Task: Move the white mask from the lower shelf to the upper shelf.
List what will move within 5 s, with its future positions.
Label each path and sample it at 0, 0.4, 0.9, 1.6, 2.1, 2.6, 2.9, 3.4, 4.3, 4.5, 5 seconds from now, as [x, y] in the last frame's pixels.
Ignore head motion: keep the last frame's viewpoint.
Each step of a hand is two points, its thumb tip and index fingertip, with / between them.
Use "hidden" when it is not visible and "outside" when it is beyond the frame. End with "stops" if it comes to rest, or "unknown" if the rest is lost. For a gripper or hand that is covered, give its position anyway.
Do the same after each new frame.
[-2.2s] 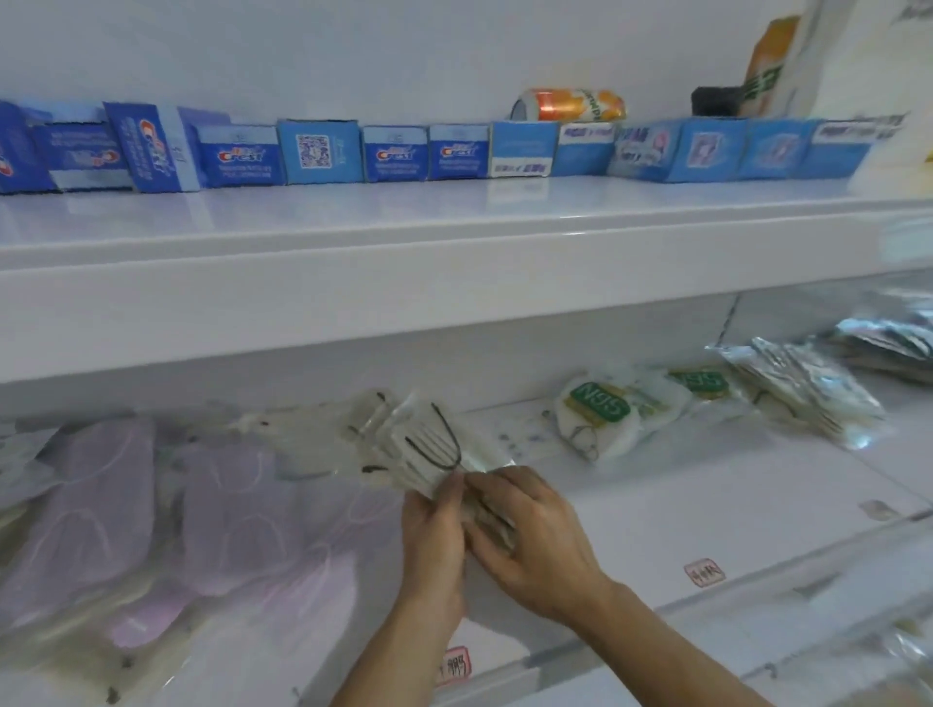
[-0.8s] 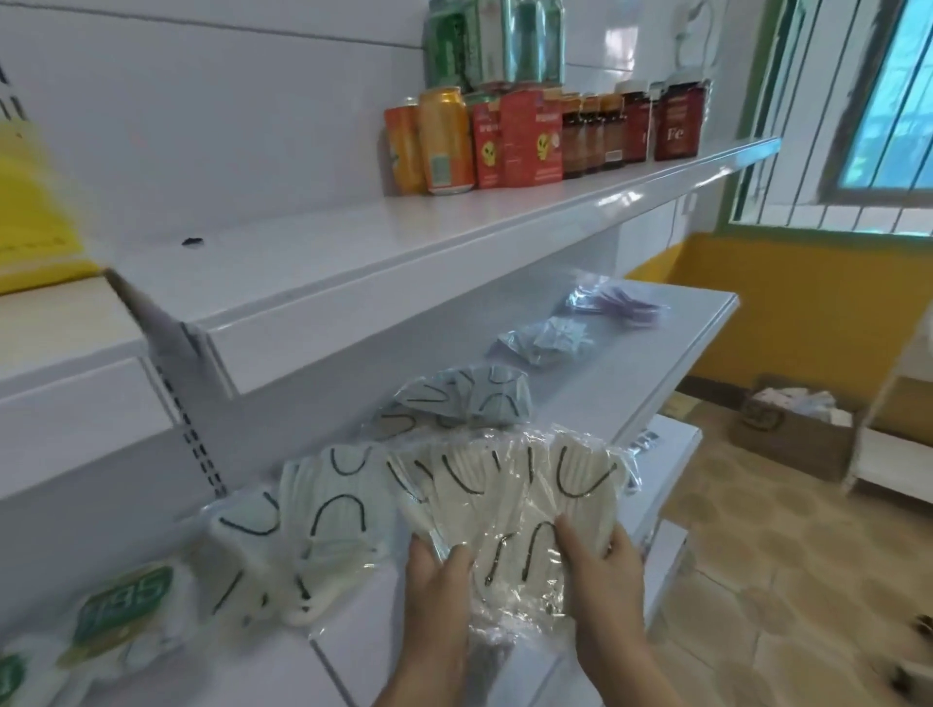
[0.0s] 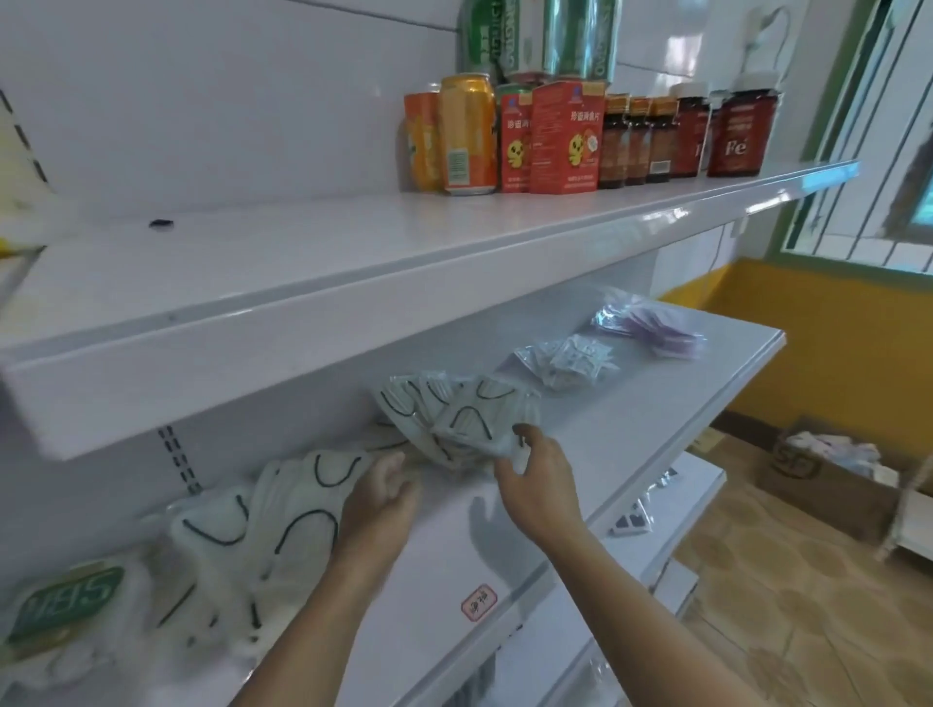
left hand: [414, 483]/[407, 460] outside/[166, 664] unknown
right hand: [504, 460]/[516, 427] [423, 662]/[430, 593] outside unknown

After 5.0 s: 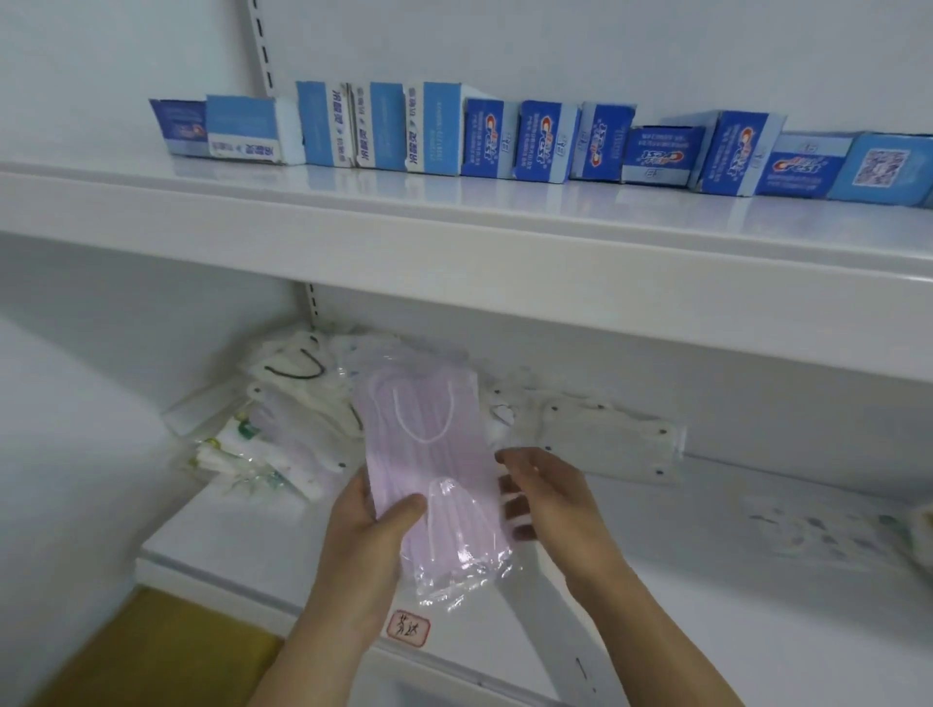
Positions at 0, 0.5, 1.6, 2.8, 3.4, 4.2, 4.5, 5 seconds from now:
bunch of purple masks: [430, 469] [337, 482] [344, 479] [623, 510] [664, 530] [682, 536] [682, 536] [665, 503]
blue-patterned masks: hidden [414, 443] [448, 410] [768, 494] [843, 521] [874, 525] [896, 533] [836, 527]
cream masks with black loops: hidden hidden hidden [758, 623] [837, 669] [860, 679] [868, 696] [817, 650]
left hand: [432, 508]/[421, 467] [341, 526]/[333, 485] [355, 511]/[324, 467] [616, 536]/[586, 488] [674, 577]/[623, 487] [813, 564]/[791, 578] [807, 582]/[793, 560] [643, 517]/[624, 459]
right hand: [503, 461]/[495, 464] [484, 458]/[495, 451] [436, 452]/[489, 414] [759, 548]/[748, 518] [815, 569]/[806, 538] [825, 565]/[812, 538] [831, 562]/[819, 539] [826, 567]/[825, 551]

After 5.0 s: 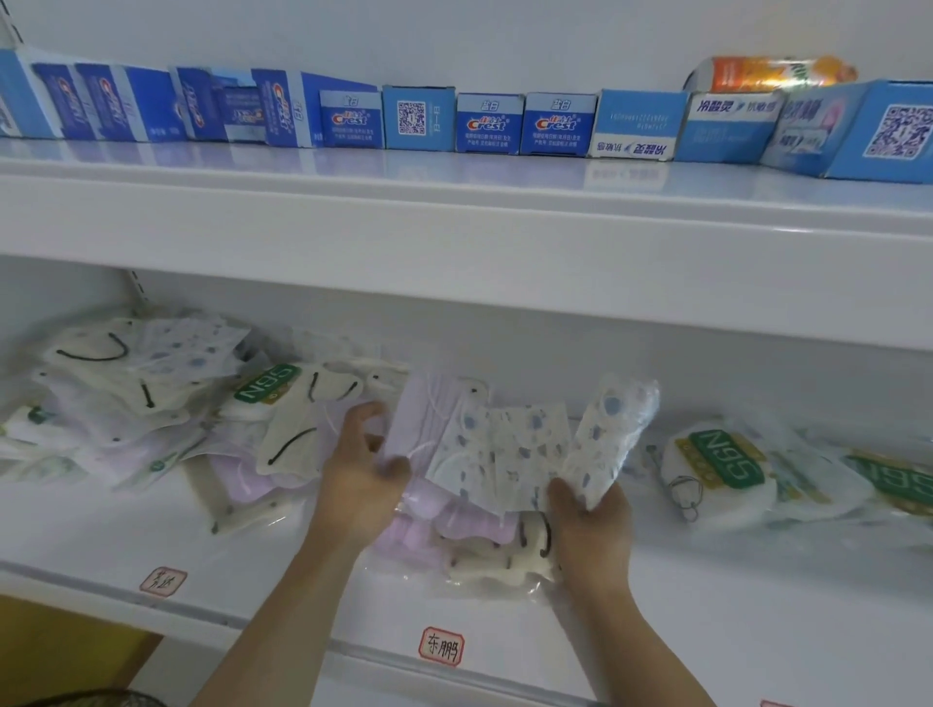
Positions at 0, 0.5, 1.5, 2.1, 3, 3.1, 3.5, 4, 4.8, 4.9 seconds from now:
bunch of purple masks: [408, 445] [396, 471] [439, 461] [348, 424] [304, 465] [309, 470] [343, 501] outside outside outside
blue-patterned masks: [539, 449] [511, 464] [552, 445] [589, 462] stops
cream masks with black loops: [503, 554] [503, 554] [503, 554] [369, 502] [490, 469] [479, 478] stops
left hand: [398, 460]/[384, 409] [383, 486]/[323, 450] [431, 475]/[411, 459] [327, 457]/[325, 425] [310, 481]/[295, 456] [317, 489]/[302, 466] [352, 515]/[327, 483] outside outside outside
right hand: [559, 489]/[564, 475] [501, 508]/[521, 451] [551, 478]/[538, 489] [406, 482]/[415, 467] [494, 480]/[519, 456] [503, 466]/[535, 433] [487, 455]/[488, 440] outside outside outside

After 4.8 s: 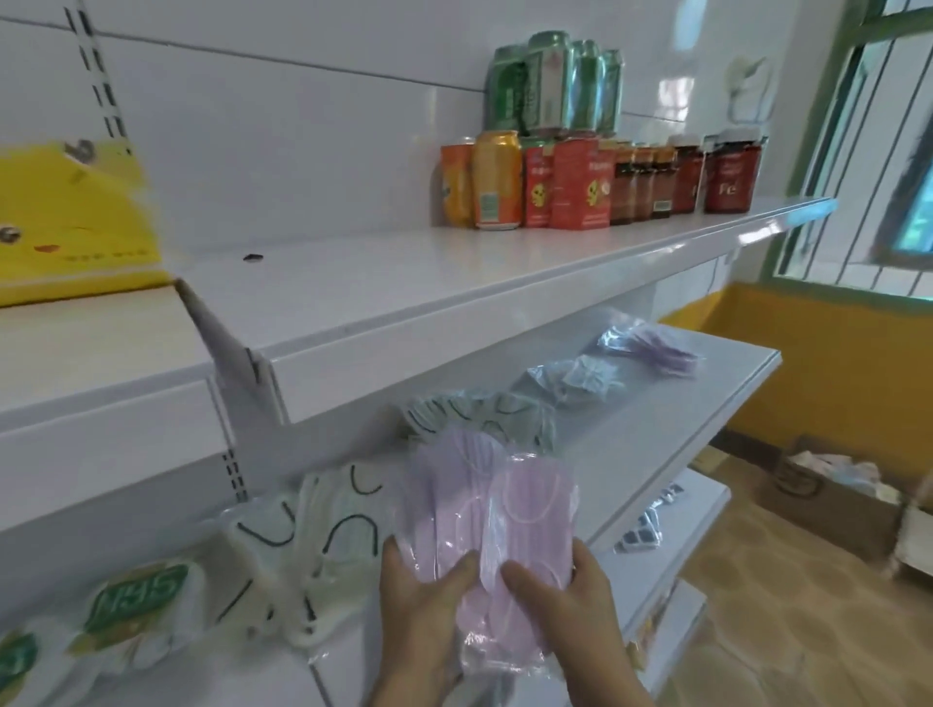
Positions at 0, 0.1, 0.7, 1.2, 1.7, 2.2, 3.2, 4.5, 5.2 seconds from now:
bunch of purple masks: [488, 539] [502, 509] [675, 395] [724, 339] [689, 323] [696, 326] hidden hidden hidden
left hand: [495, 558]/[429, 519] [499, 524]/[453, 498] [664, 430]/[629, 399] [700, 360]/[682, 356] [646, 348]/[656, 348] [669, 386]/[649, 387] unknown
right hand: [506, 582]/[524, 552] [519, 555]/[531, 534] [676, 430]/[682, 422] [733, 364]/[738, 356] [703, 342]/[704, 334] [703, 389]/[691, 369] outside outside outside

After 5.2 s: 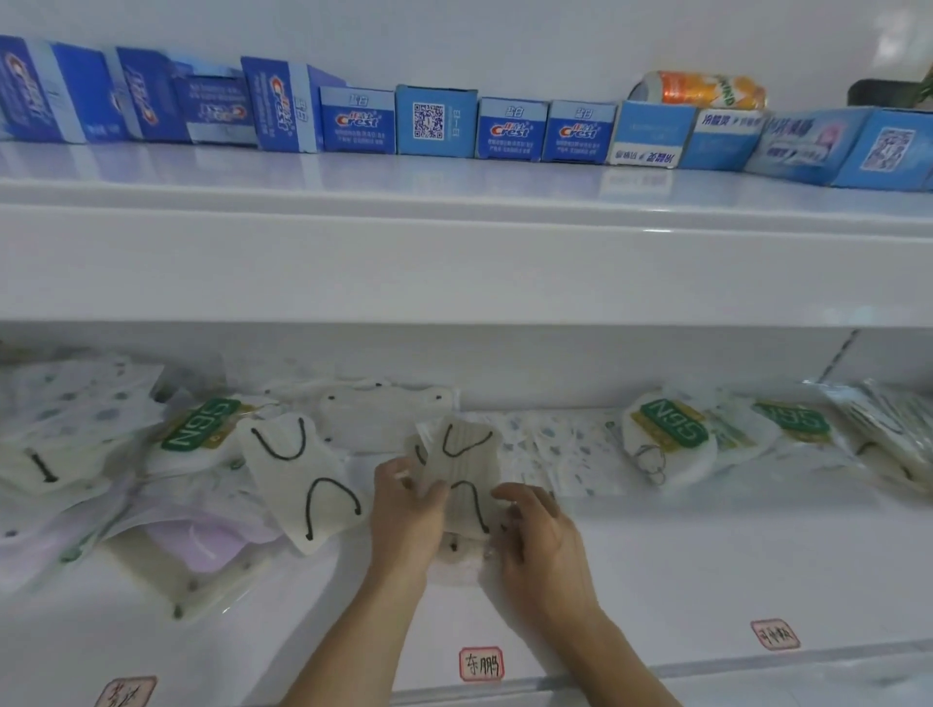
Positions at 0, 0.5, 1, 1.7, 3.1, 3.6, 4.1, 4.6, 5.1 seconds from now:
cream masks with black loops: [459, 478] [451, 470] [369, 465] [387, 470] [396, 477] [601, 469] outside outside outside
left hand: [448, 484]/[419, 461] [426, 503]/[436, 495] [360, 520]/[395, 491] [382, 495]/[397, 520] [418, 520]/[361, 454] [570, 487]/[530, 439] outside outside outside
right hand: [512, 541]/[493, 498] [517, 526]/[495, 486] [447, 539]/[475, 499] [499, 485]/[514, 494] [430, 515]/[458, 465] [622, 503]/[622, 497] outside outside outside

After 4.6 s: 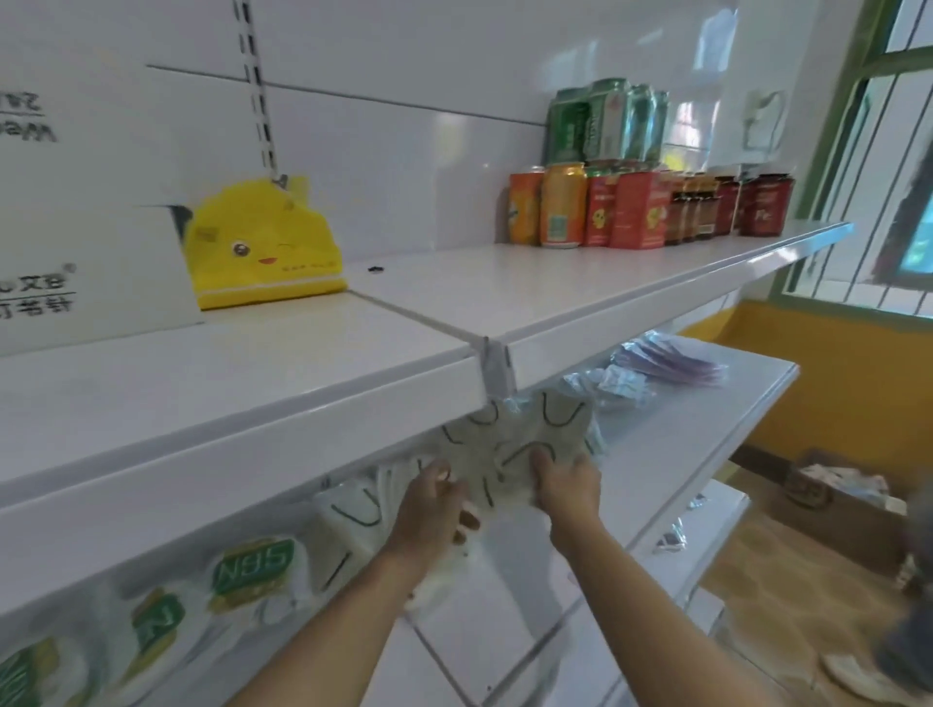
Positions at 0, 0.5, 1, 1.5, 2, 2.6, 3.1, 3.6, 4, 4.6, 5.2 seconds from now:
cream masks with black loops: [518, 445] [541, 436] hidden hidden hidden hidden hidden hidden hidden hidden hidden
left hand: [464, 479]/[469, 470] [439, 527]/[440, 496] outside outside outside outside outside outside unknown
right hand: [532, 447]/[542, 454] [502, 506]/[498, 491] outside outside outside outside outside outside outside outside unknown

